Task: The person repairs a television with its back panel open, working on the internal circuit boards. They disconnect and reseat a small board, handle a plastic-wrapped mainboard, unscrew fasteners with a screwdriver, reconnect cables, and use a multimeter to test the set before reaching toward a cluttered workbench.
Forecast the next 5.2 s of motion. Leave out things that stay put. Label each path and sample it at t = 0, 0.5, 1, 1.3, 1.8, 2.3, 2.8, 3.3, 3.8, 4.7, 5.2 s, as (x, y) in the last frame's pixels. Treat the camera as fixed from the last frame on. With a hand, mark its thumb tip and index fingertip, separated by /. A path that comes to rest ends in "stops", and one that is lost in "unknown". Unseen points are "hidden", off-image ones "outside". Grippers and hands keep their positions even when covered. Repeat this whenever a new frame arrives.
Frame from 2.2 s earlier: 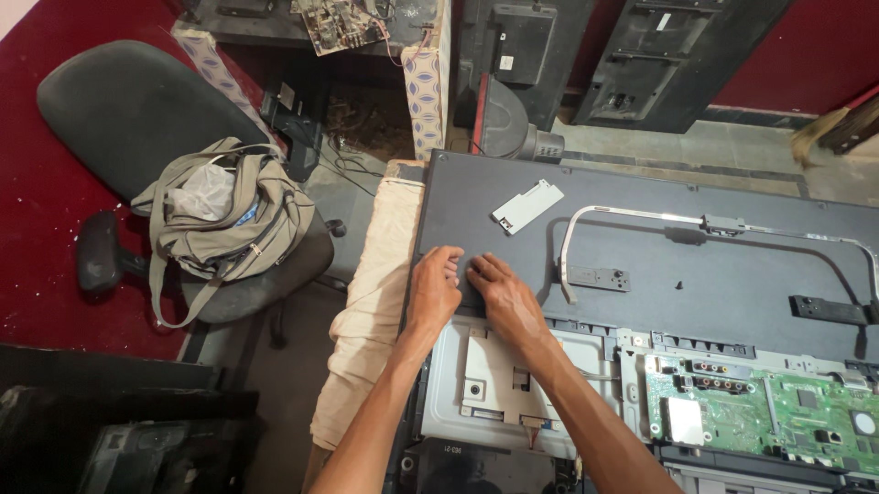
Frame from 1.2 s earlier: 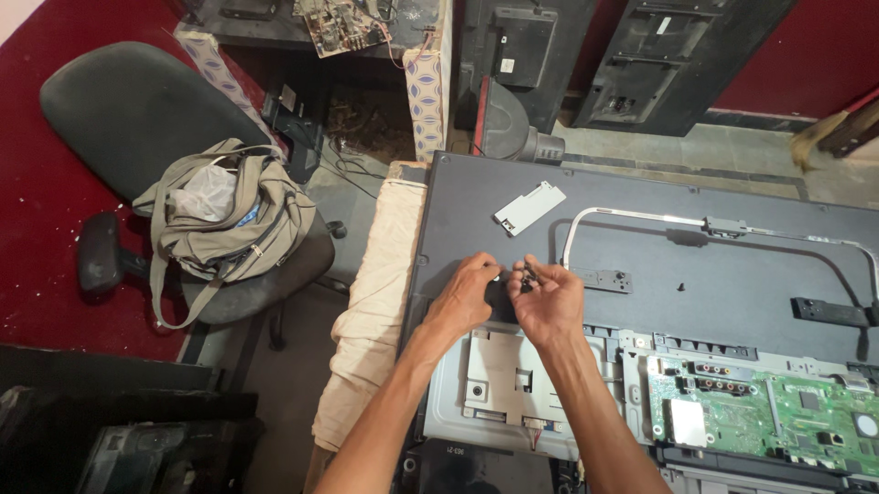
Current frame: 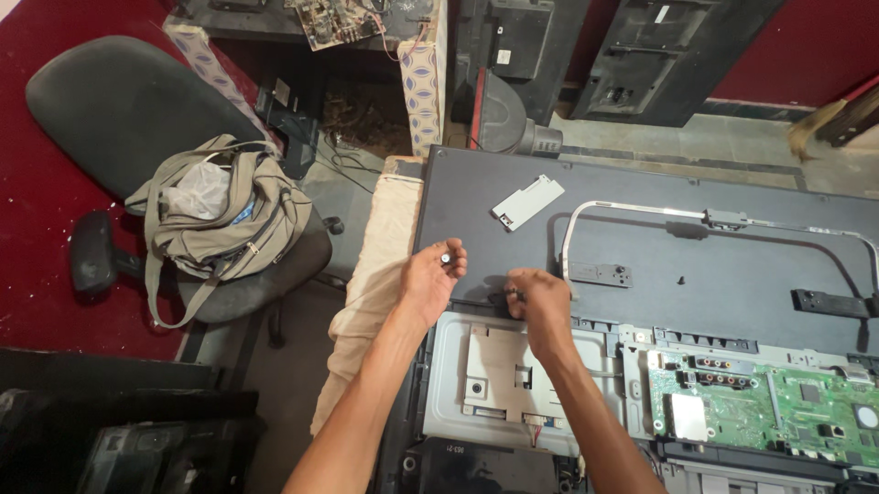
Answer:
grey rectangular cover plate: (527, 203) (527, 203) (527, 203) (527, 203) (527, 203) (535, 200) (502, 173) outside outside outside outside
handful of small black screws: (518, 294) (513, 288) (507, 283) (523, 280) (656, 301) hidden hidden hidden hidden hidden hidden
left hand: (447, 243)/(460, 242) (464, 252)/(477, 250) (468, 257)/(487, 266) (495, 276)/(506, 258) (538, 245)/(536, 209) (543, 216)/(530, 194) (531, 200)/(509, 162) outside outside outside outside/(844, 490)
right hand: (513, 277)/(509, 279) (494, 289)/(492, 285) (519, 271)/(510, 271) (535, 269)/(526, 268) (663, 276)/(643, 275) (678, 276)/(687, 279) (726, 264)/(715, 269) outside outside outside outside

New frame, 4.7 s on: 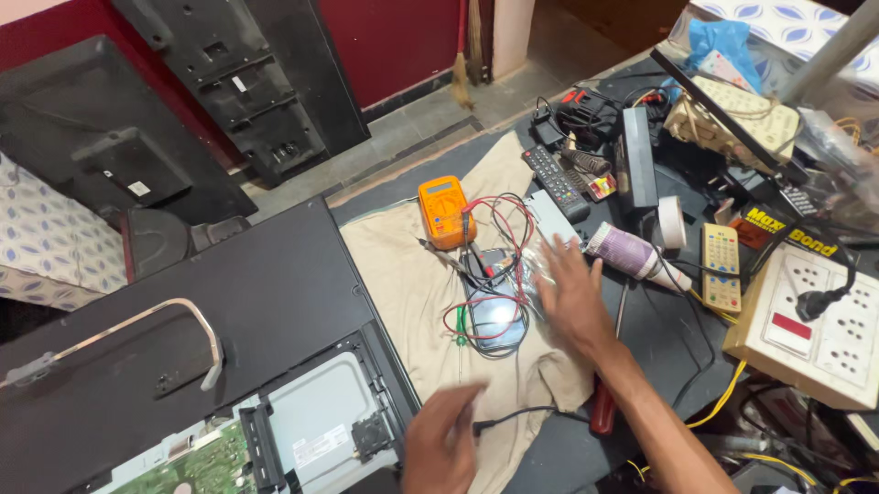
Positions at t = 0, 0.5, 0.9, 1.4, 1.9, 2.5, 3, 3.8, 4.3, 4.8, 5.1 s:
black power adapter with cable: (636, 159) (636, 159) (636, 159) (636, 159) (636, 159) (628, 148) (652, 146) (610, 253) (586, 357) (568, 368) (562, 372)
red-handled screwdriver: (606, 387) (611, 374) (615, 364) (604, 322) (596, 327) stops
roll of tape: (670, 222) (670, 222) (670, 222) (670, 222) (667, 222) (672, 232) (676, 241) stops
left hand: (467, 408)/(474, 390) (406, 488)/(408, 465) (488, 441)/(499, 410) (477, 444)/(476, 438) (405, 438)/(403, 430) (330, 381)/(328, 375) (290, 364)/(289, 360) (346, 443)/(348, 435) (450, 482)/(454, 472) (557, 407)/(553, 395) (549, 397)/(545, 391)
right hand: (543, 275)/(548, 243) (565, 313)/(564, 290) (597, 380)/(612, 343) (588, 323)/(600, 302) (668, 231)/(675, 210) (612, 176)/(648, 151) (663, 159)/(658, 157) (650, 268)/(621, 218) (624, 365)/(590, 326) (602, 376)/(573, 342) (592, 369)/(570, 339)

